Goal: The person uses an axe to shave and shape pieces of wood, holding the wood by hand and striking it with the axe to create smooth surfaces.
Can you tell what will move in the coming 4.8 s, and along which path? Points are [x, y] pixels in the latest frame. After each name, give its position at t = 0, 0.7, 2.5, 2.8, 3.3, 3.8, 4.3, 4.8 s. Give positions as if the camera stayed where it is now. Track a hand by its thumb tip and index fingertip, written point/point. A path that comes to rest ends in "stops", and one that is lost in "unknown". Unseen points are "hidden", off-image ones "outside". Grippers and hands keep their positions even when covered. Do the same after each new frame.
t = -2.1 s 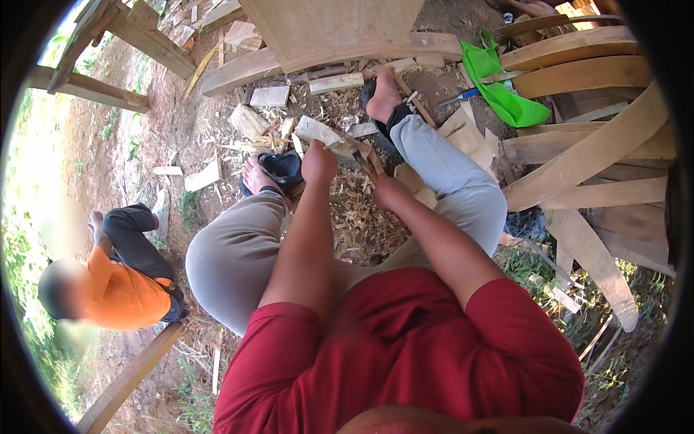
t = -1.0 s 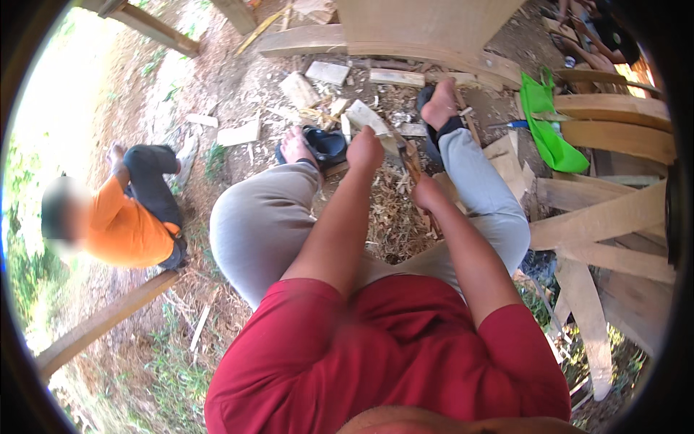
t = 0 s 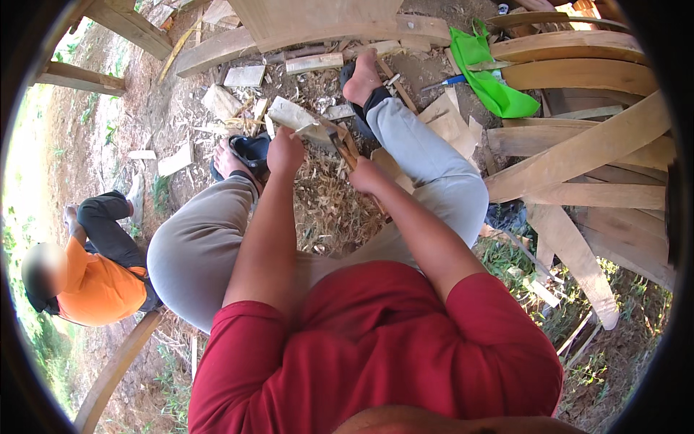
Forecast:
small axe with wooden handle: [344, 150] [323, 128] [325, 125] [318, 118] [318, 117] [317, 122] stops
left hand: [296, 136]/[291, 133] [290, 127]/[285, 124] stops
right hand: [354, 174]/[358, 173] [333, 151]/[341, 143] [332, 144]/[340, 138] [329, 140]/[334, 129] [326, 141]/[334, 131] [330, 143]/[335, 134] [330, 145]/[336, 138] [332, 146]/[338, 141]

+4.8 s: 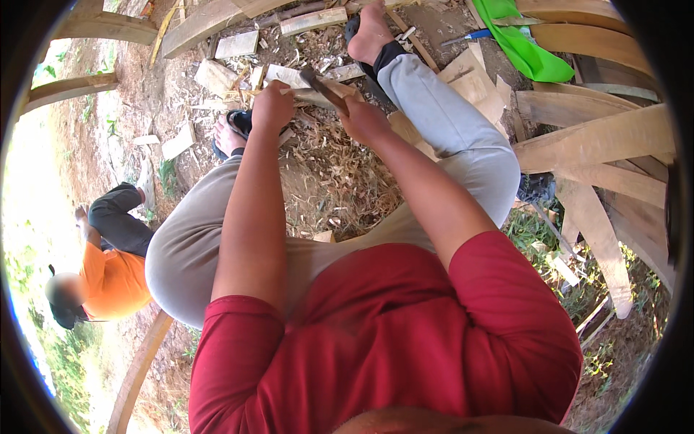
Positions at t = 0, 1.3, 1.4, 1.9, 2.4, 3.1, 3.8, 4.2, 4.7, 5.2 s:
right hand: [341, 112]/[348, 105] [344, 116]/[354, 108] [344, 115]/[354, 107] [331, 112]/[341, 107] [328, 108]/[337, 102] [330, 108]/[337, 101] [340, 112]/[348, 107] [339, 113]/[349, 107] [332, 113]/[341, 109] [331, 110]/[338, 105]

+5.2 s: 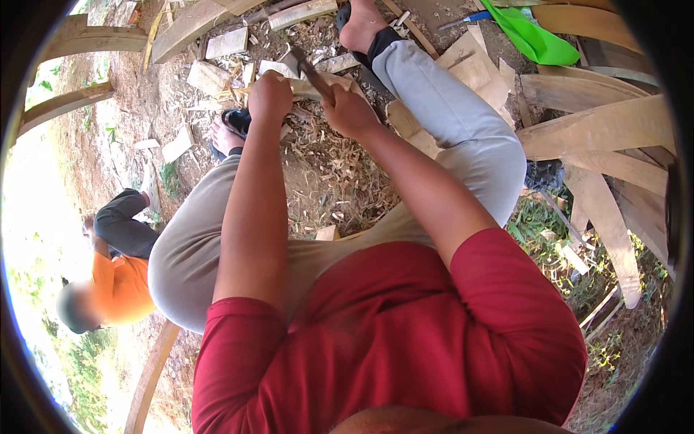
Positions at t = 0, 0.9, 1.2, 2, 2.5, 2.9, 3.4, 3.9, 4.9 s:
thin pale wooden stick: [299, 84] [288, 85] [286, 85] [286, 83] [278, 91] [279, 86] [275, 93] stops
left hand: [286, 81]/[278, 81] [278, 83]/[268, 85] [275, 84]/[264, 86] [274, 86]/[260, 88] [264, 93]/[264, 94] [268, 94]/[262, 90] [268, 99]/[264, 98] stops

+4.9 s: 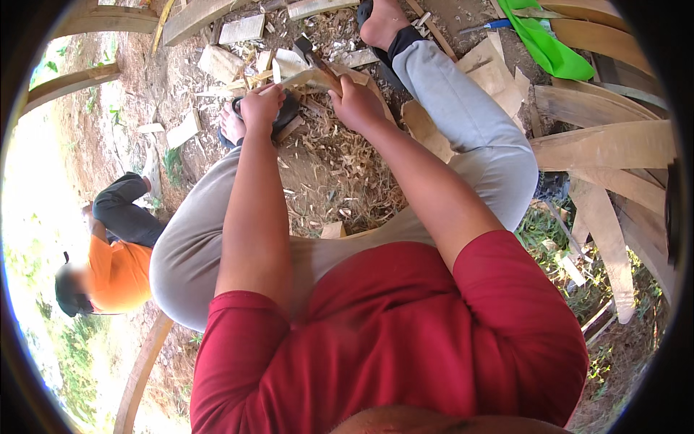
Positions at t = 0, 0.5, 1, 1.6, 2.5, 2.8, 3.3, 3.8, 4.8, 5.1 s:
small axe with wooden handle: [321, 66] [328, 64] [324, 68] [326, 66] [343, 54] [343, 63] [334, 65] [325, 65] [323, 59] [323, 57]
left hand: [279, 85]/[278, 85] [280, 85]/[280, 86] [280, 85]/[279, 87] [279, 85]/[278, 85] [280, 78]/[279, 75] [285, 90]/[281, 87] stops
right hand: [335, 96]/[345, 90] [339, 89]/[349, 83] [334, 92]/[344, 85] [336, 94]/[346, 88] [346, 82]/[357, 79] [352, 88]/[364, 84] [346, 88]/[357, 80] [338, 90]/[350, 83] [339, 82]/[349, 76] [338, 82]/[347, 75]

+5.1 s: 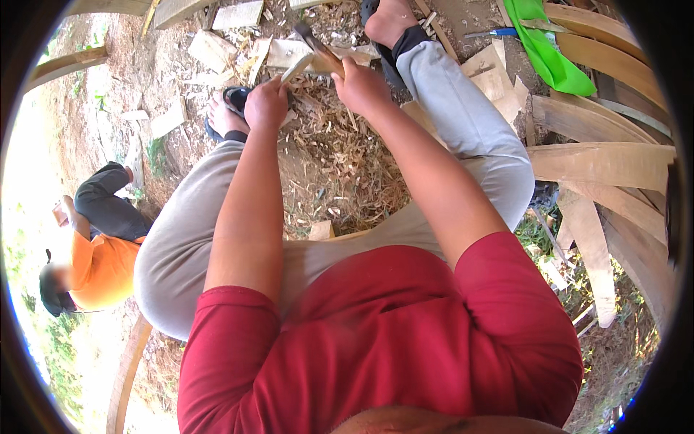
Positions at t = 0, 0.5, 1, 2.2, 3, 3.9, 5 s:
small axe with wooden handle: [322, 50] [330, 56] [329, 60] [321, 70] [333, 58] [326, 51] [332, 52]
left hand: [284, 84]/[280, 76] [286, 86]/[282, 77] [287, 87]/[290, 78] [285, 85]/[288, 76] [277, 67]/[273, 66] [286, 60]/[276, 60] [279, 57]/[274, 63]
right hand: [336, 77]/[346, 70] [344, 78]/[355, 73] [349, 84]/[359, 74] [355, 85]/[353, 77] [345, 86]/[355, 80] [335, 79]/[346, 76] [337, 83]/[349, 80]

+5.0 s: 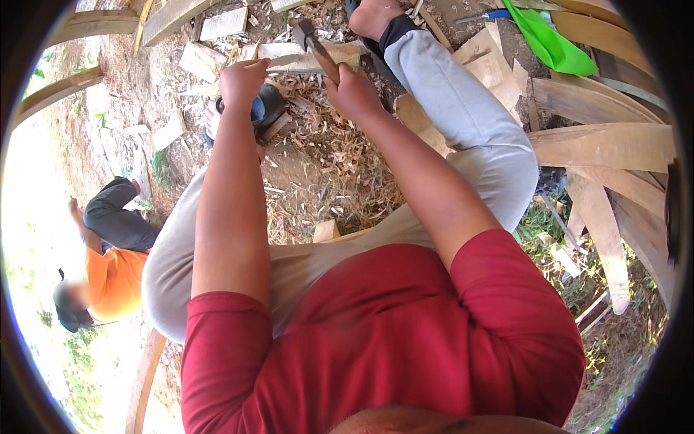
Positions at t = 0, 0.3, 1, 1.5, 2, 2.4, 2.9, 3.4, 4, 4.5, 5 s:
left hand: [266, 63]/[263, 69] [263, 64]/[259, 70] [261, 65]/[259, 73] [259, 67]/[258, 75] [258, 69]/[258, 76] [258, 70]/[260, 75] [256, 75]/[258, 79] [255, 76]/[257, 79] stops

